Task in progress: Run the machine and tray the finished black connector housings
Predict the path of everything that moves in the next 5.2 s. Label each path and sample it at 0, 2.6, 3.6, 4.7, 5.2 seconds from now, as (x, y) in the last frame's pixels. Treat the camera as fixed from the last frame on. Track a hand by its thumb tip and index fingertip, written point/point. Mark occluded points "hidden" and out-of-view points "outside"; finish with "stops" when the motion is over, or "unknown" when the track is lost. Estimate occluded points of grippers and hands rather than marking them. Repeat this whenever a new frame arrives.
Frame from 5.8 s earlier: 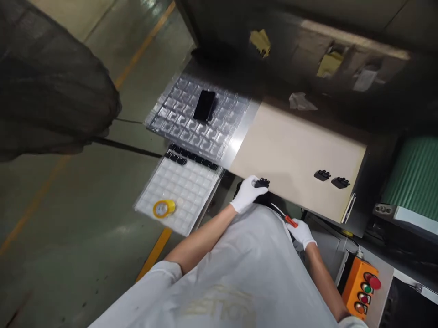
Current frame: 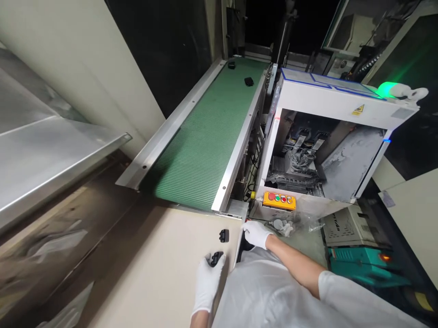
black connector housing: (248, 81) hidden outside outside (163, 327)
black connector housing: (231, 65) (210, 75) (108, 309) outside outside
right hand: (247, 236)/(236, 233) (205, 64)/(206, 62) outside outside outside

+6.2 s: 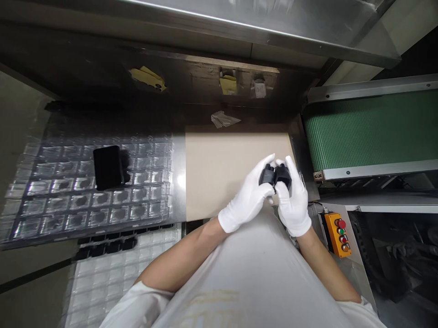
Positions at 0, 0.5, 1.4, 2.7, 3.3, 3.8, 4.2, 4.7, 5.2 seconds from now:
black connector housing: (267, 177) (268, 189) (267, 189) (264, 183) (254, 191) (256, 196) (258, 195) (254, 197) (256, 186)
black connector housing: (283, 177) (300, 190) (300, 195) (284, 187) (284, 191) (292, 212) (269, 219) (275, 213) (288, 209)
left hand: (271, 189)/(277, 157) (278, 198)/(269, 159) (285, 202)/(269, 159) (267, 179)/(263, 167) (273, 203)/(271, 187) (270, 205)/(271, 188) (253, 195)/(272, 189) (261, 197)/(272, 192) (262, 190)/(263, 182)
right hand: (276, 184)/(282, 158) (281, 193)/(305, 162) (281, 194)/(304, 161) (280, 185)/(284, 172) (281, 191)/(274, 185) (281, 214)/(269, 194) (276, 218)/(249, 200) (274, 215)/(254, 202) (284, 214)/(275, 203)

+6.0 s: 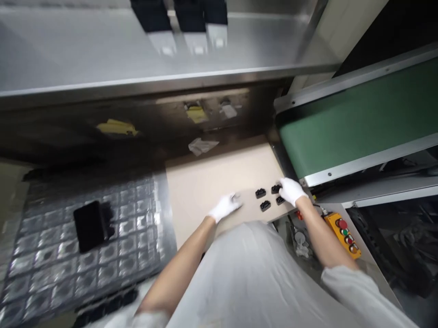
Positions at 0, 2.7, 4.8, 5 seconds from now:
left hand: (243, 205)/(239, 203) (230, 203)/(228, 206) stops

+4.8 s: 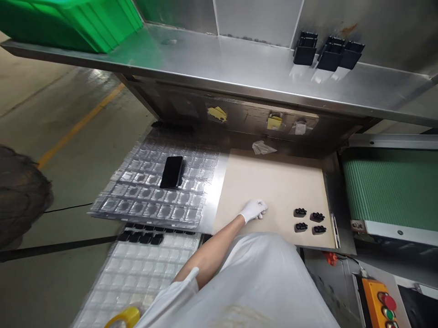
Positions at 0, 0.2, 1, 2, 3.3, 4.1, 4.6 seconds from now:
left hand: (266, 207)/(265, 209) (266, 207)/(264, 210) (268, 211)/(262, 212) (294, 211)/(287, 209) outside/(411, 223) outside/(415, 213) outside/(411, 214)

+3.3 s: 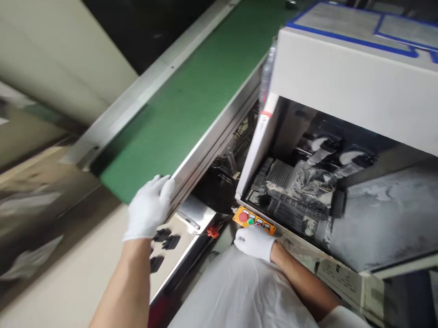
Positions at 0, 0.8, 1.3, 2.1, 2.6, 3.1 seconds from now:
left hand: (173, 181)/(172, 175) (170, 179)/(157, 170) (168, 178)/(159, 172) (165, 177)/(165, 177) (162, 176)/(161, 178) (163, 176)/(164, 180)
right hand: (239, 240)/(241, 244) (238, 243)/(239, 248) (239, 238)/(241, 244) (234, 237)/(237, 242) (233, 238)/(234, 243) (232, 243)/(231, 245)

